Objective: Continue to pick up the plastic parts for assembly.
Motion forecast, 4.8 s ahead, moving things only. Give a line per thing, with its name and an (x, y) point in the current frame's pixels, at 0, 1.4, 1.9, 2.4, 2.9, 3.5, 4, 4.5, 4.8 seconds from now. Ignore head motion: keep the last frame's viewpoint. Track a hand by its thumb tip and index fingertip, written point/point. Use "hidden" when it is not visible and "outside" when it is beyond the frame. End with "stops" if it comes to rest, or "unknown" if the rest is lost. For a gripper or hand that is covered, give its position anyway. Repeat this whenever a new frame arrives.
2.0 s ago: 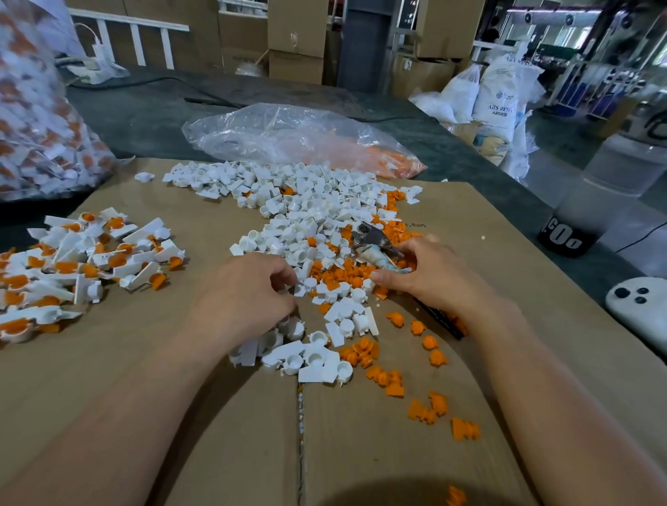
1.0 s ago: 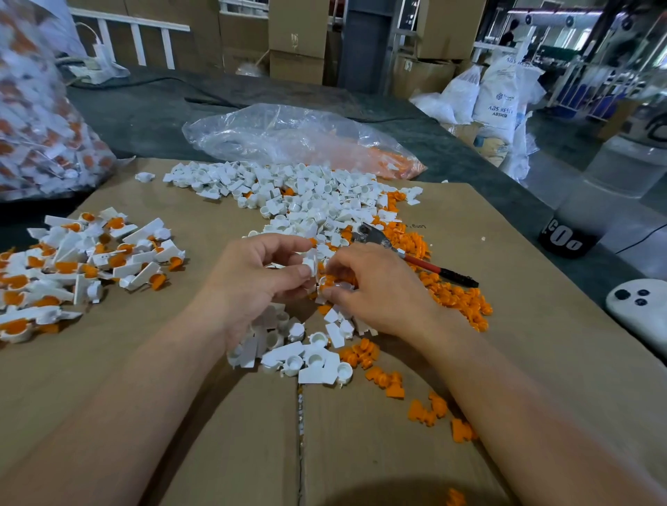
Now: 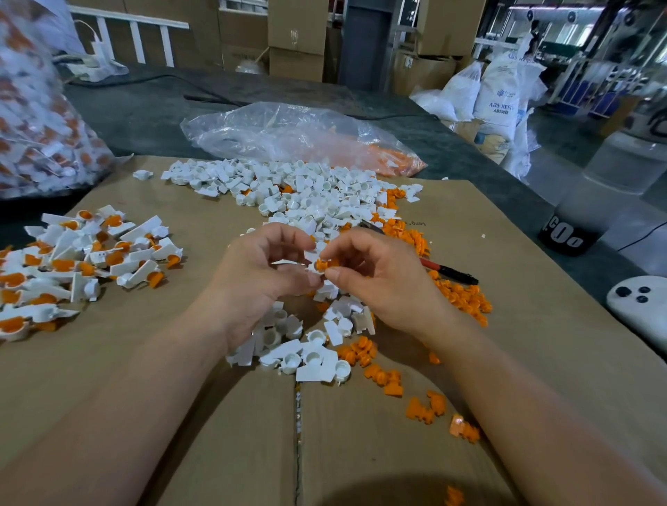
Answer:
white plastic part: (313, 264) (319, 264) (319, 270) (318, 276) (320, 265) (316, 261) (318, 261) (314, 261) (313, 259)
orange plastic cap: (322, 265) (327, 271) (327, 278) (327, 282) (326, 277) (326, 270) stops
left hand: (322, 287)/(318, 248) (329, 286)/(333, 253) (335, 296)/(333, 261) (334, 298)/(334, 266) (325, 273)/(330, 253) (324, 278)/(329, 257) (331, 271)/(334, 259) (324, 270)/(321, 265) (323, 270)/(320, 266)
right hand: (321, 268)/(318, 259) (329, 269)/(326, 265) (329, 274)/(323, 269) (329, 278)/(323, 275) (325, 273)/(319, 266) (317, 283)/(311, 252) (326, 283)/(317, 250) (319, 283)/(315, 255) (318, 282)/(316, 252)

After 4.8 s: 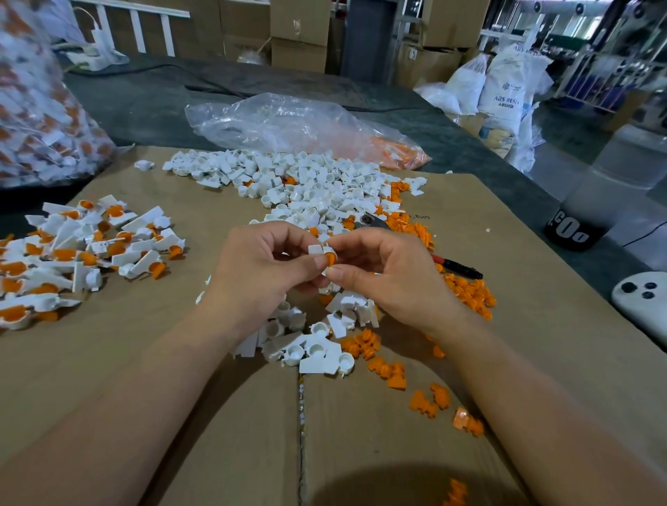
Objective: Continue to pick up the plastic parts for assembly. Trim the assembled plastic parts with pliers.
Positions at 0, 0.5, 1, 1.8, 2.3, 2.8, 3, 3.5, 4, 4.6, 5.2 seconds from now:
pliers with red and black handles: (439, 260) (439, 260) (439, 260) (439, 260) (439, 260) (439, 260) (439, 260) (439, 260) (439, 260) (439, 260) (389, 254)
left hand: (327, 261)/(324, 257) (328, 270)/(323, 263) (325, 263)/(320, 258) (330, 268)/(324, 261) (330, 270)/(326, 264) (330, 267)/(324, 260) (331, 269)/(327, 264) (333, 272)/(329, 266) (333, 274)/(327, 265) (328, 270)/(323, 262) (323, 260)/(317, 256)
right hand: (322, 274)/(320, 243) (328, 271)/(322, 237) (328, 269)/(319, 237) (327, 265)/(316, 238) (327, 266)/(320, 228) (323, 266)/(318, 233) (327, 272)/(318, 230) (327, 269)/(326, 230) (329, 265)/(321, 233) (338, 252)/(333, 235) (384, 292)/(411, 240)

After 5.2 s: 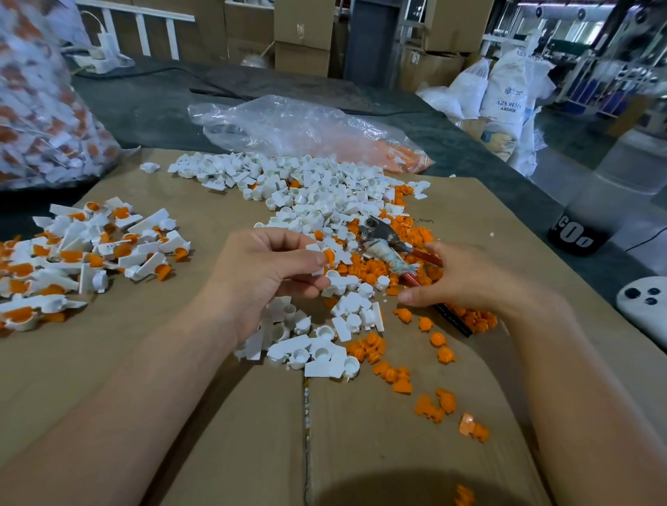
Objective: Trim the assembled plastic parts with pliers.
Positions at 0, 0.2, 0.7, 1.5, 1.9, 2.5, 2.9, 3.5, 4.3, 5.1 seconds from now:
pliers with red and black handles: (394, 258) (394, 256) (395, 235) (392, 226) (383, 226) (354, 242) (352, 247) (347, 249) (340, 252) (338, 253)
white plastic part: (315, 249) (316, 248) (311, 249) (316, 251) (298, 235) (287, 224) (288, 225) (285, 229) (280, 232) (279, 233)
orange plastic cap: (328, 256) (329, 256) (326, 254) (330, 257) (312, 237) (300, 221) (301, 225) (297, 227) (292, 229) (290, 231)
left hand: (329, 264)/(323, 260) (329, 262)/(323, 257) (323, 258)/(320, 257) (330, 263)/(327, 259) (309, 242)/(305, 239) (303, 227)/(297, 225) (304, 233)/(298, 227) (298, 234)/(295, 232) (293, 237)/(291, 233) (291, 238)/(291, 231)
right hand: (390, 296)/(416, 244) (395, 297)/(416, 245) (409, 259)/(412, 225) (410, 257)/(405, 226) (397, 258)/(392, 228) (368, 274)/(360, 244) (370, 281)/(363, 265) (366, 281)/(357, 271) (358, 276)/(360, 274) (358, 279)/(362, 279)

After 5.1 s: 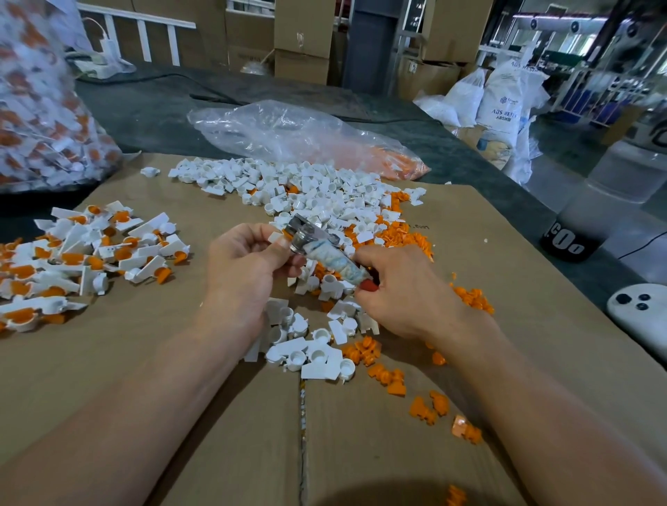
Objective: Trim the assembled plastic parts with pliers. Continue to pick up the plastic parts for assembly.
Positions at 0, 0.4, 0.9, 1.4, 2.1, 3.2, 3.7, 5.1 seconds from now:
pliers with red and black handles: (333, 258) (334, 258) (377, 246) (376, 259) (379, 263) (362, 239) stops
white plastic part: (276, 238) (277, 237) (188, 221) hidden hidden hidden hidden hidden
orange plastic cap: (288, 236) (287, 236) (176, 213) hidden hidden hidden hidden hidden
left hand: (288, 242)/(288, 237) (291, 242)/(287, 237) (178, 219)/(199, 218) (105, 213)/(155, 205) (291, 266)/(286, 246) (324, 276)/(329, 236) (330, 275)/(335, 241) (342, 286)/(345, 258)
right hand: (354, 283)/(357, 283) (352, 284)/(355, 278) (370, 266)/(388, 235) (367, 281)/(394, 242) (362, 282)/(386, 249) (349, 273)/(342, 267) (355, 256)/(343, 250) (341, 272)/(345, 255)

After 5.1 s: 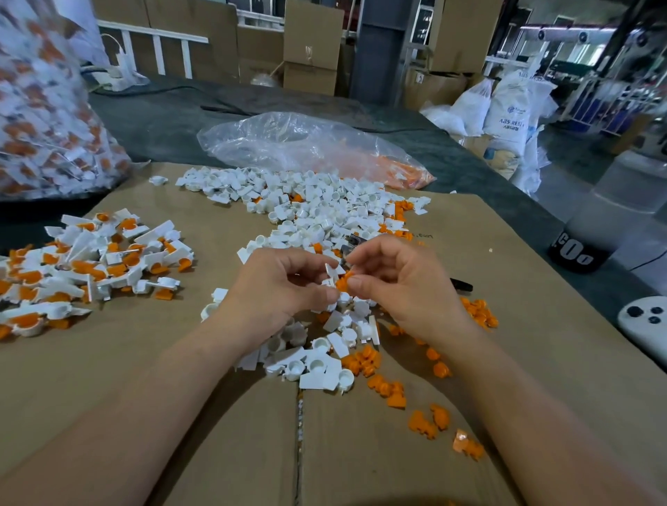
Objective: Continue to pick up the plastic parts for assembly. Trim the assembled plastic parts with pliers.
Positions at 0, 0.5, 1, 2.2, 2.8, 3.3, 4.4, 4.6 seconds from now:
white plastic part: (331, 275) (331, 276) (330, 263) (323, 265) (323, 270) (324, 271) (312, 260) (310, 258)
orange plastic cap: (343, 282) (340, 282) (336, 276) (335, 276) (335, 280) (337, 281) (324, 267) (323, 264)
left hand: (342, 295)/(346, 267) (343, 301)/(343, 270) (344, 287)/(328, 271) (332, 280)/(327, 277) (333, 287)/(326, 283) (339, 288)/(327, 285) (323, 275)/(317, 271) (322, 272)/(314, 268)
right hand: (341, 281)/(345, 264) (335, 282)/(342, 273) (335, 274)/(330, 270) (321, 297)/(333, 263) (330, 289)/(327, 255) (328, 302)/(332, 253) (389, 250)/(394, 232) (393, 275)/(407, 247)

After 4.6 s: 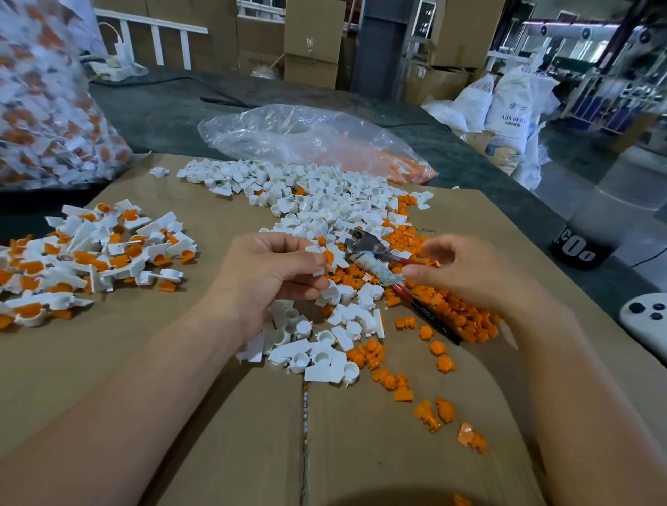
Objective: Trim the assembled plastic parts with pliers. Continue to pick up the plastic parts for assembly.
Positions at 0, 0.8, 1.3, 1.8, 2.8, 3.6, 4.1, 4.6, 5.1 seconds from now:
pliers with red and black handles: (384, 266) (384, 262) (367, 238) (349, 249) (344, 257) (369, 241) (380, 255) (380, 262) (378, 264)
white plastic part: (315, 250) (312, 250) (292, 234) (288, 225) (285, 232) (246, 214) hidden hidden hidden
orange plastic cap: (328, 257) (326, 255) (307, 232) (299, 223) (294, 228) (239, 202) hidden hidden hidden
left hand: (327, 264)/(319, 260) (325, 262)/(322, 261) (310, 237)/(299, 235) (301, 227)/(296, 225) (299, 239)/(296, 237) (250, 208)/(247, 207) (135, 214)/(153, 217) (195, 200)/(201, 198) (325, 284)/(328, 270)
right hand: (397, 268)/(411, 240) (394, 288)/(403, 264) (389, 269)/(378, 241) (364, 281)/(355, 243) (363, 283)/(360, 278) (370, 263)/(376, 246) (368, 279)/(393, 241) (368, 284)/(394, 250) (362, 286)/(389, 246)

